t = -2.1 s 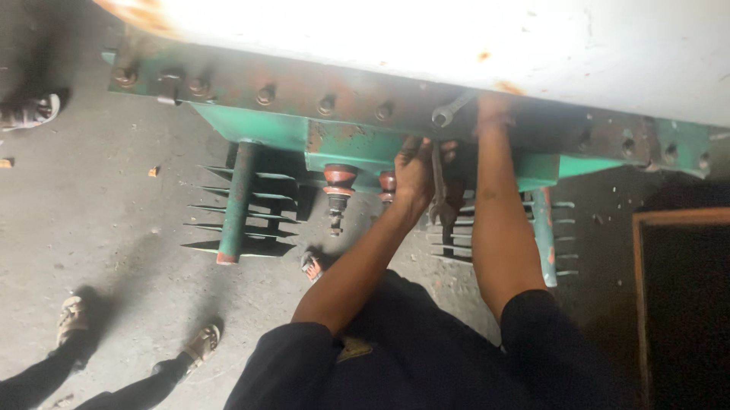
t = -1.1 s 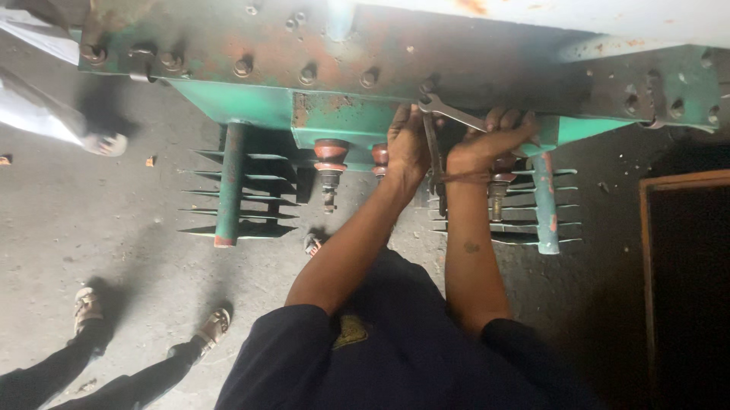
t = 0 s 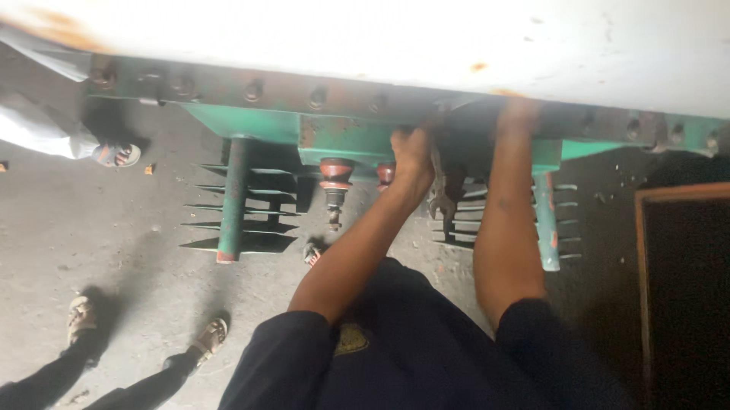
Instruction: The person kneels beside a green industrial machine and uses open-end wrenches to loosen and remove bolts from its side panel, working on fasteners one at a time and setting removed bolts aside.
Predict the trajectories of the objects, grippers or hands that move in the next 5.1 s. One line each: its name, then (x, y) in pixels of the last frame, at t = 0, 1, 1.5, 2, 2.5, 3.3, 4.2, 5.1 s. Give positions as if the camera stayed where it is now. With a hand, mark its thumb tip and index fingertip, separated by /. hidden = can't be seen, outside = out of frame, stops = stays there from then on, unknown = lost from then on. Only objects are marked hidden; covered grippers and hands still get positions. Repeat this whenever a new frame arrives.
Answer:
silver combination wrench: (473, 99) (461, 151) (491, 37) (499, 29) (474, 23) (468, 26) (477, 26) (480, 32)
double open-end steel wrench: (439, 177) (434, 173) (408, 128) (451, 100) (389, 100) (438, 119) (448, 116) (451, 125)
left hand: (440, 114)/(434, 111) (426, 133)/(424, 129) (433, 89)/(444, 92) (446, 85)/(441, 72) (400, 90)/(405, 90) (418, 76)/(426, 80) (425, 71)/(435, 74) (427, 79)/(438, 84)
right hand: (523, 41)/(538, 39) (453, 167)/(461, 165) outside outside/(526, 12) outside/(498, 18) (470, 3)/(479, 21) (479, 6)/(486, 9) (480, 8)/(490, 15)

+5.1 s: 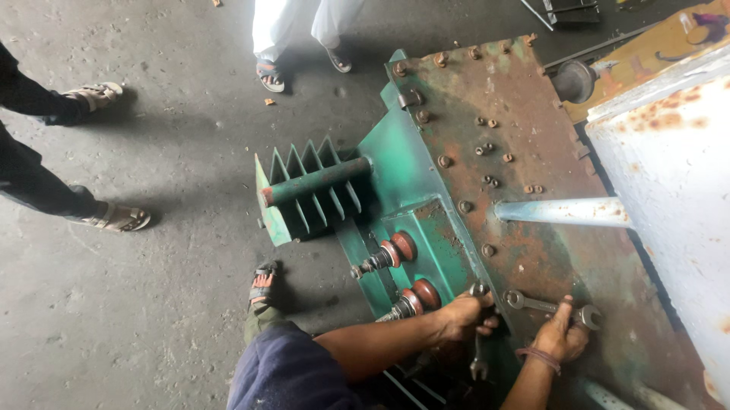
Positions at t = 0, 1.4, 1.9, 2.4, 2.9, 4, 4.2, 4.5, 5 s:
silver combination wrench: (552, 309) (551, 304) (549, 305) (550, 306) (549, 305) (549, 305) (538, 296) (547, 274) (473, 335)
double open-end steel wrench: (479, 333) (471, 324) (474, 323) (470, 327) (471, 330) (472, 329) (468, 333) (466, 346) (454, 311)
left hand: (498, 290)/(501, 301) (496, 287)/(499, 299) (496, 286)/(499, 296) (496, 288)/(498, 301) (495, 287)/(497, 299) (491, 288)/(494, 301) (490, 300)/(494, 310) (480, 300)/(484, 313) (470, 307)/(473, 317)
right hand: (568, 298)/(566, 309) (565, 293)/(558, 306) (566, 295)/(558, 309) (565, 295)/(557, 307) (565, 294)/(560, 307) (563, 296)/(571, 310) (546, 271)/(569, 284) (525, 256)/(540, 268) (448, 315)/(462, 330)

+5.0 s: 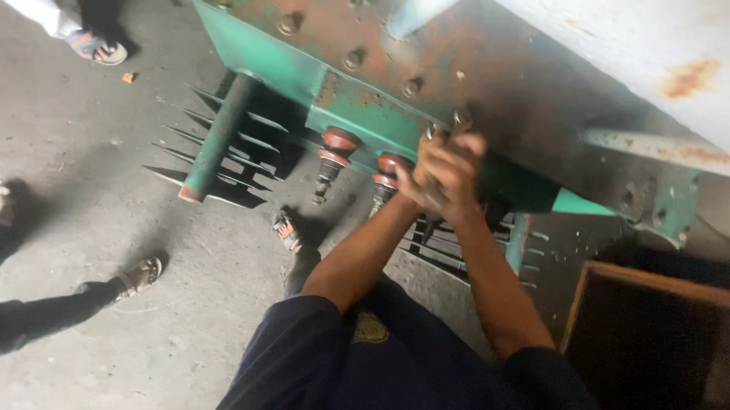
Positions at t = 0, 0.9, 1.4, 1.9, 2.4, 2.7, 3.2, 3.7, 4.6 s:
silver combination wrench: (448, 159) (471, 159) (460, 97) (451, 43) (493, 117) (495, 76) (420, 46) (500, 22) (500, 117)
double open-end steel wrench: (431, 139) (429, 145) (424, 137) (429, 136) (447, 144) (444, 133) (448, 140) (451, 147) (440, 162)
left hand: (443, 125)/(452, 131) (445, 129)/(452, 134) (439, 121)/(450, 127) (443, 129)/(451, 131) (448, 86)/(462, 94) (455, 86)/(449, 87) (456, 82)/(462, 88) (439, 84)/(441, 96) (439, 112)/(445, 112)
right hand: (415, 159)/(436, 164) (448, 161)/(485, 141) unknown

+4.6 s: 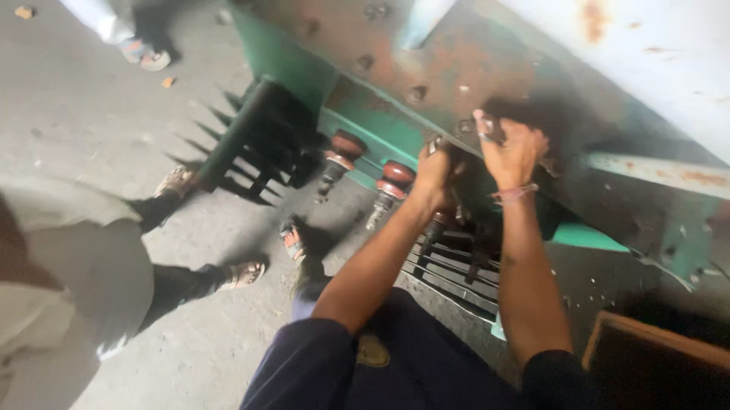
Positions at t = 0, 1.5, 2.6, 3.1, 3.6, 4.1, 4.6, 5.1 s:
silver combination wrench: (508, 141) (546, 207) (587, 94) (576, 105) (527, 127) (506, 148) (546, 266) (564, 317)
double open-end steel wrench: (447, 180) (415, 62) (368, 260) (366, 263) (345, 262) (370, 262) (457, 229) (513, 233)
left hand: (450, 133)/(456, 133) (472, 54)/(469, 58) (327, 227)/(348, 225) (333, 226)/(344, 231) (337, 241)/(347, 232) (373, 234)/(388, 229) (463, 198)/(471, 183) (516, 202)/(517, 186)
right hand: (477, 121)/(496, 136) (532, 189)/(532, 198) (562, 110)/(544, 150) (583, 113)/(554, 145) (553, 134)/(530, 165) (528, 152)/(508, 178) (537, 257)/(519, 270) (592, 312)/(571, 309)

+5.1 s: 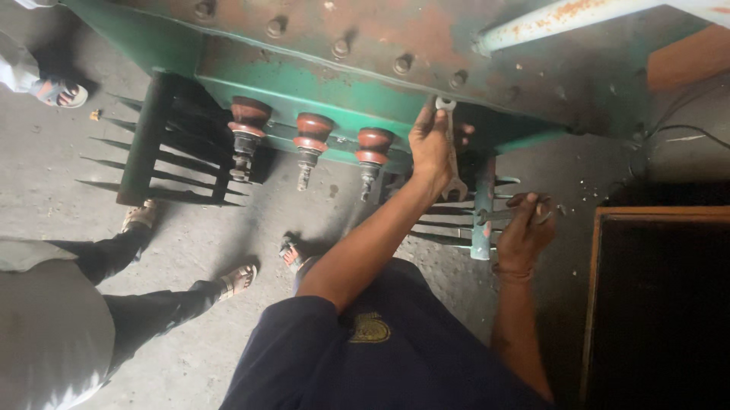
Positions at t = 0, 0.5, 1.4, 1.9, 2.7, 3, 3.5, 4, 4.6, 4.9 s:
silver combination wrench: (513, 213) (511, 211) (495, 137) (480, 125) (490, 127) (517, 82) (497, 70) (510, 46) (517, 30) (530, 30)
double open-end steel wrench: (451, 148) (472, 140) (460, 139) (467, 149) (472, 162) (447, 158) (449, 148) (428, 108) (474, 110) (474, 112)
left hand: (443, 115)/(441, 98) (447, 105)/(435, 91) (453, 107)/(447, 88) (465, 99)/(444, 80) (477, 87)/(467, 79) (470, 96)/(459, 81) (444, 112)/(448, 101) (433, 77)/(439, 78) (455, 58)/(464, 64) (462, 59)/(472, 68)
right hand: (535, 198)/(520, 203) (535, 195)/(514, 205) (486, 175)/(489, 174) (489, 129)/(484, 138) (505, 130)/(502, 150) (528, 59)/(547, 37) (503, 39)/(512, 26) (523, 27)/(525, 11) (528, 3)/(531, 7) (537, 9)/(536, 3)

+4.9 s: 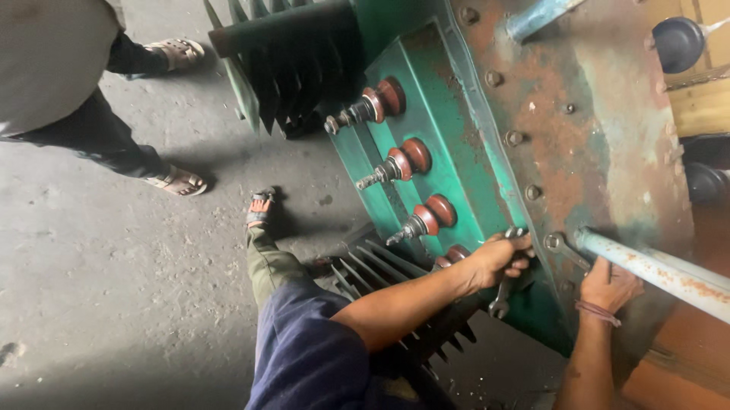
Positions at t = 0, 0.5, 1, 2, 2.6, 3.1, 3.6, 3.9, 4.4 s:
silver combination wrench: (584, 263) (578, 261) (573, 253) (578, 249) (577, 244) (574, 242) (588, 273) stops
left hand: (535, 234)/(535, 246) (526, 236)/(528, 245) (523, 225)/(528, 240) (529, 222)/(531, 237) (529, 219)/(532, 234) (520, 218)/(523, 233) (533, 243)/(534, 254) (533, 242)/(537, 257) (533, 244)/(536, 260)
right hand: (603, 256)/(603, 251) (599, 256)/(593, 248) (595, 248)/(585, 256) (599, 247)/(590, 249) (598, 243)/(592, 242) (592, 240)/(597, 233) (610, 268)/(603, 259) (611, 268)/(607, 264) (609, 273)/(608, 265)

